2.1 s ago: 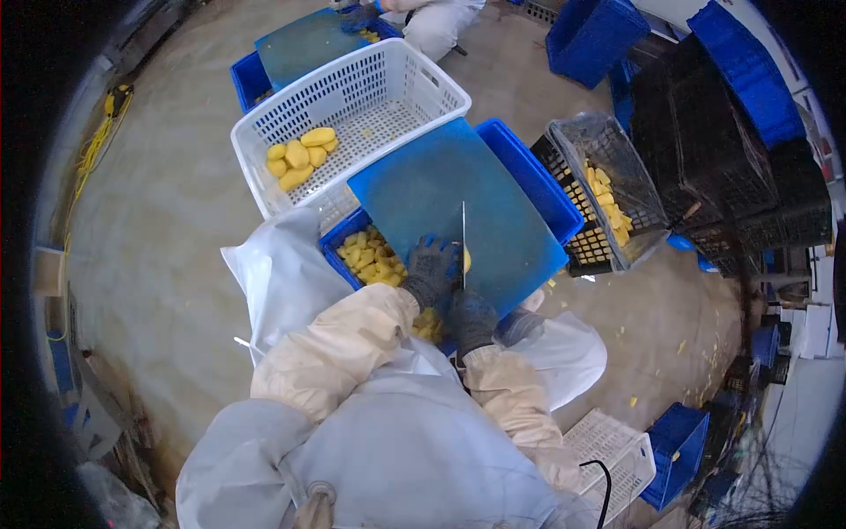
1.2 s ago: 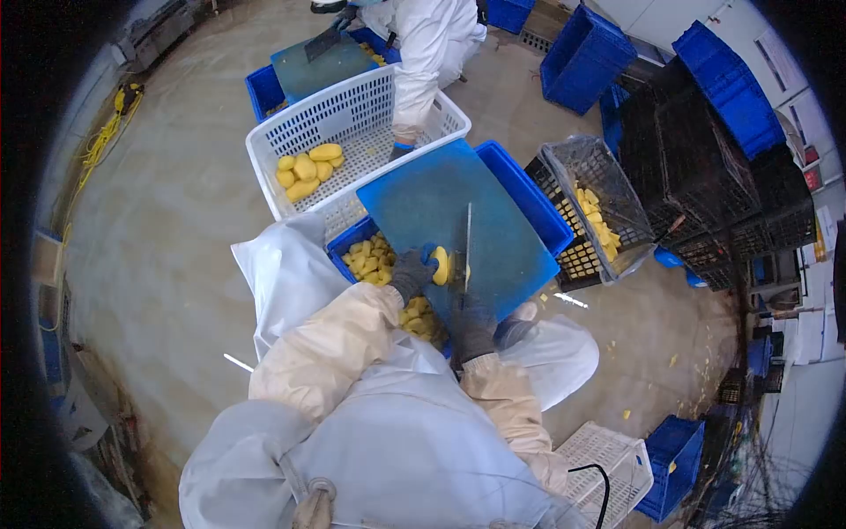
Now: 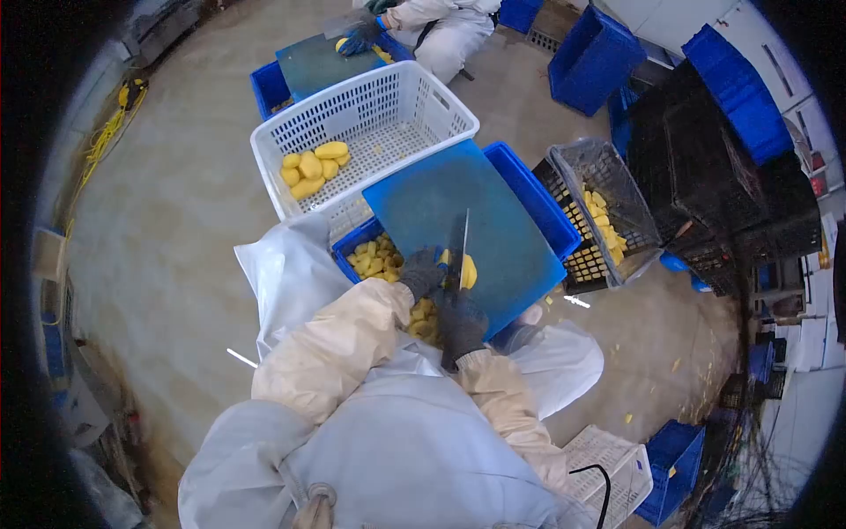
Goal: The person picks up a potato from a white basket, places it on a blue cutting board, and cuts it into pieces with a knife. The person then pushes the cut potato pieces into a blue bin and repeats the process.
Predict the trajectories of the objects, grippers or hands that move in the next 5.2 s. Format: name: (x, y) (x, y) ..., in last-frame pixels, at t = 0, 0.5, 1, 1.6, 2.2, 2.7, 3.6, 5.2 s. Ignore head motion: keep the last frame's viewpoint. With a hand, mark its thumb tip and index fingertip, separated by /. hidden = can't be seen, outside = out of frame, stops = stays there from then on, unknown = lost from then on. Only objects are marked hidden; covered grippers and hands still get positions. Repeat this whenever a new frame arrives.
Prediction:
steel cleaver: (460, 258) (479, 231) (461, 263) (455, 267) (454, 277) (451, 278) (445, 272) (435, 266)
peeled potato: (460, 268) (456, 271) (456, 270) (456, 267) (454, 270) (453, 269) (441, 283) hidden
left hand: (445, 265)/(436, 248) (443, 286)/(436, 260) (443, 291)/(439, 269) (441, 294)/(445, 275) (437, 308)/(445, 292) (438, 308)/(444, 294) (392, 262)/(389, 250) (316, 206)/(316, 197)
right hand: (446, 298)/(450, 301) (505, 270)/(514, 264) (501, 282)/(508, 277) (497, 272)/(501, 269) (501, 288)/(505, 282) (496, 287)/(498, 282) (468, 311)/(474, 308) (445, 300)/(451, 292)

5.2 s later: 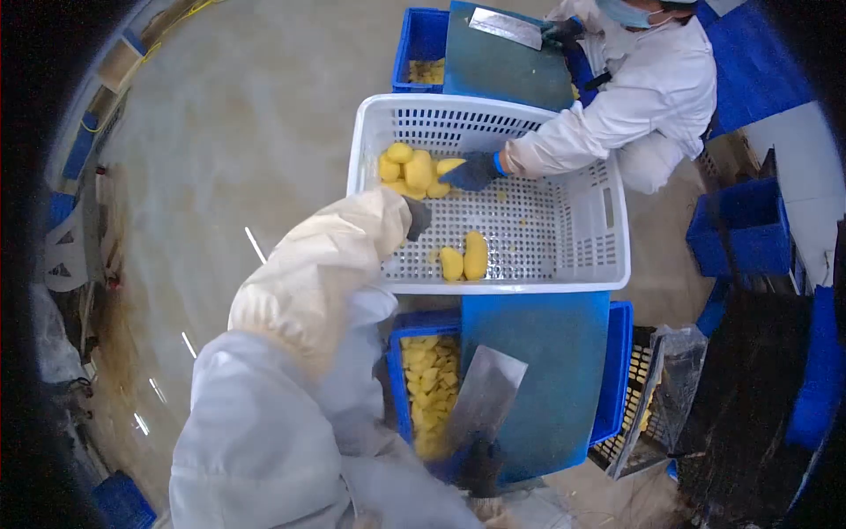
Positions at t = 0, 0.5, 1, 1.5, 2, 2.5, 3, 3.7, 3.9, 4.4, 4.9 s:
steel cleaver: (485, 399) (481, 400) (474, 405) (467, 397) (472, 396) (471, 393) (537, 424) (527, 474) (533, 480) (529, 471) (536, 459)
small peeled potato: (451, 263) (453, 268) (452, 268) (452, 267) (463, 268) (471, 263) (515, 408) (517, 445) (517, 447) (518, 454) (521, 453)
long peeled potato: (475, 255) (475, 255) (475, 255) (472, 256) (485, 265) (496, 260) (552, 385) (525, 384) stops
left hand: (399, 234)/(405, 220) (443, 272)/(444, 262) (474, 259)/(474, 253) (454, 274)/(463, 262) (487, 281)/(492, 278) (486, 267)/(497, 261) (521, 377)/(528, 362) (520, 426)/(524, 407) (515, 434)/(519, 410) (515, 444)/(522, 416) (516, 444)/(521, 418)
right hand: (473, 443)/(482, 434) (487, 410)/(498, 402) (480, 434)/(489, 429) (480, 429)/(487, 431) (466, 432)/(475, 427) (466, 438)/(474, 427) (505, 450)/(512, 437) (501, 489)/(504, 484) (498, 500)/(500, 493) (491, 493)/(489, 494) (497, 485)/(497, 483)

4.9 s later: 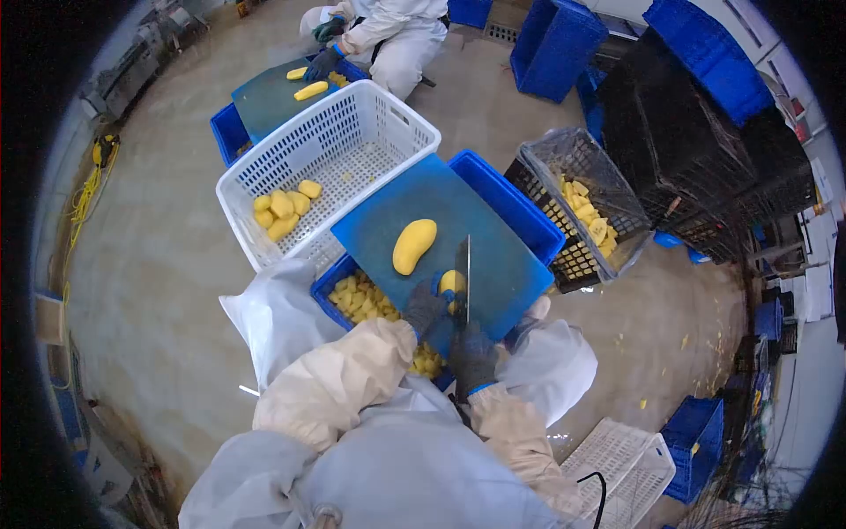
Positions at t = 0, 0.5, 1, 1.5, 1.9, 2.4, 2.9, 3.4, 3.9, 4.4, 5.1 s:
steel cleaver: (467, 283) (447, 280) (513, 288) (506, 310) (479, 307) (468, 305) (461, 299) (463, 295) (446, 303) (441, 295) (446, 294)
left hand: (452, 293)/(440, 274) (444, 297)/(428, 273) (447, 297)/(436, 272) (460, 300)/(458, 277) (433, 300)/(426, 278) (437, 305)/(428, 279) (448, 311)/(452, 286) (447, 310)/(452, 286) (428, 295)/(420, 279) (435, 295)/(427, 277) (435, 294)/(428, 276)
right hand: (457, 329)/(464, 333) (444, 323)/(455, 322) (486, 334)/(493, 331) (498, 333)/(493, 330) (474, 344)/(483, 342) (460, 341)/(472, 344) (454, 346)/(461, 348) (452, 338)/(463, 334) (440, 346)/(450, 350) (429, 332)/(437, 330) (430, 334)/(437, 332)

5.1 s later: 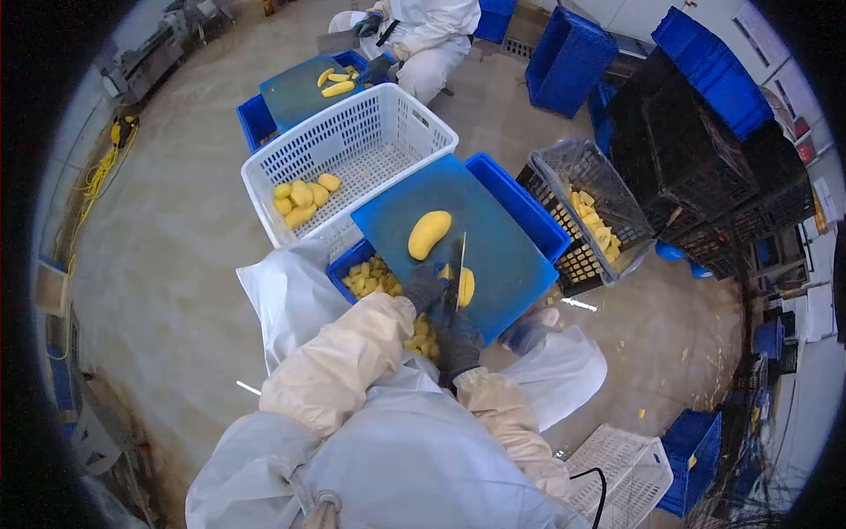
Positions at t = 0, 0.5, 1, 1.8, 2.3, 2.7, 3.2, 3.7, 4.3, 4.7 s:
steel cleaver: (457, 276) (474, 271) (458, 278) (456, 287) (449, 291) (451, 288) (470, 273) (438, 289) (442, 304) (473, 266)
long peeled potato: (428, 234) (428, 234) (428, 234) (428, 234) (428, 234) (428, 234) (428, 234) (428, 234) (430, 235) (444, 261)
left hand: (446, 281)/(440, 264) (441, 294)/(438, 280) (444, 315)/(451, 294) (441, 325)/(449, 306) (440, 323)/(447, 308) (433, 321)/(434, 312) (401, 278)/(397, 271) (371, 259)/(366, 252) (431, 194)/(418, 184) (443, 260)/(429, 243)
right hand: (441, 312)/(447, 313) (506, 305)/(511, 297) (502, 292)/(511, 290) (498, 301)/(504, 298) (496, 299)/(497, 297) (494, 304)/(497, 303) (494, 317)/(500, 308) (464, 330)/(471, 327) (494, 302)/(502, 288) (469, 305)/(472, 299)

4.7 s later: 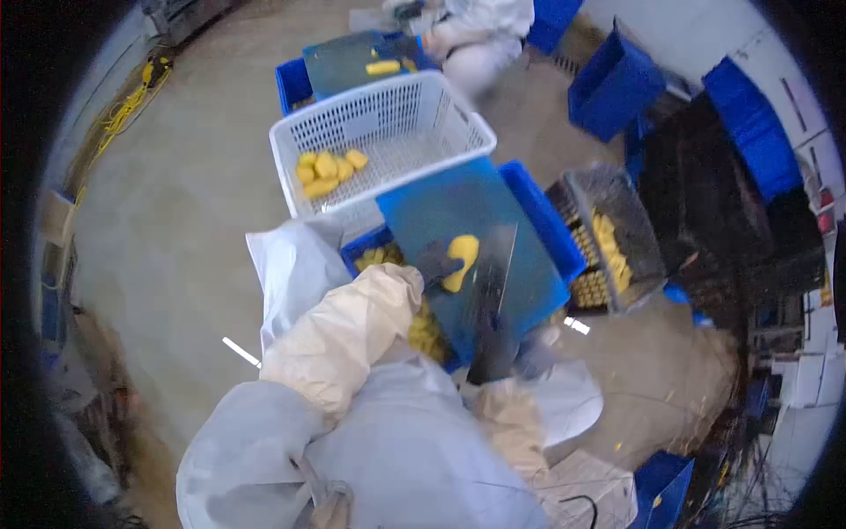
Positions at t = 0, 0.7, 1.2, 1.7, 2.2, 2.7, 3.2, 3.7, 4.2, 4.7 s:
steel cleaver: (493, 275) (480, 270) (475, 265) (472, 262) (476, 280) (473, 282) (446, 269) (438, 267) stops
long peeled potato: (460, 262) (457, 270) (456, 271) (457, 268) (443, 263) (426, 261) stops
left hand: (461, 262)/(449, 241) (460, 270)/(447, 247) (457, 272)/(445, 249) (458, 268)/(445, 246) (452, 265)/(435, 241) (418, 263)/(414, 239) (418, 263)/(415, 245) stops
right hand: (482, 313)/(485, 307) (461, 314)/(468, 313) (456, 313)/(465, 313) (449, 299)/(458, 304) (457, 315)/(465, 307) (465, 318)/(469, 316) (439, 308)/(447, 302) (435, 307)/(441, 308) (437, 311)/(438, 309) (433, 303)/(440, 312)

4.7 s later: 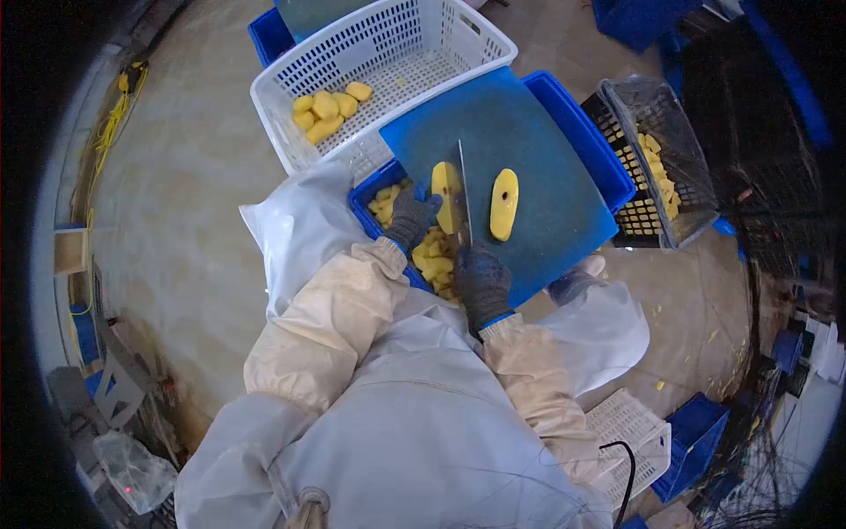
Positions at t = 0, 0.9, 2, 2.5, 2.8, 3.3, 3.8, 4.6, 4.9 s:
steel cleaver: (460, 200) (439, 187) (431, 227) (467, 220) (513, 222) (516, 231) (560, 226) (683, 247) (673, 242)
long peeled potato: (446, 197) (444, 194) (437, 189) (420, 230) (428, 240) (429, 250) (479, 242) (441, 165) (449, 173)
left hand: (439, 200)/(432, 181) (436, 189)/(439, 173) (415, 216)/(430, 197) (425, 211)/(442, 196) (426, 207)/(457, 204) (438, 230)/(456, 232) (505, 273)/(523, 232) (445, 150)/(444, 151) (456, 181)/(438, 161)
right hand: (459, 251)/(469, 258) (457, 243)/(460, 244) (501, 287)/(506, 264) (512, 299)/(515, 292) (537, 294)/(533, 300) (537, 305)/(536, 306) (569, 299)/(561, 299) (668, 275)/(665, 273) (660, 267)/(656, 263)

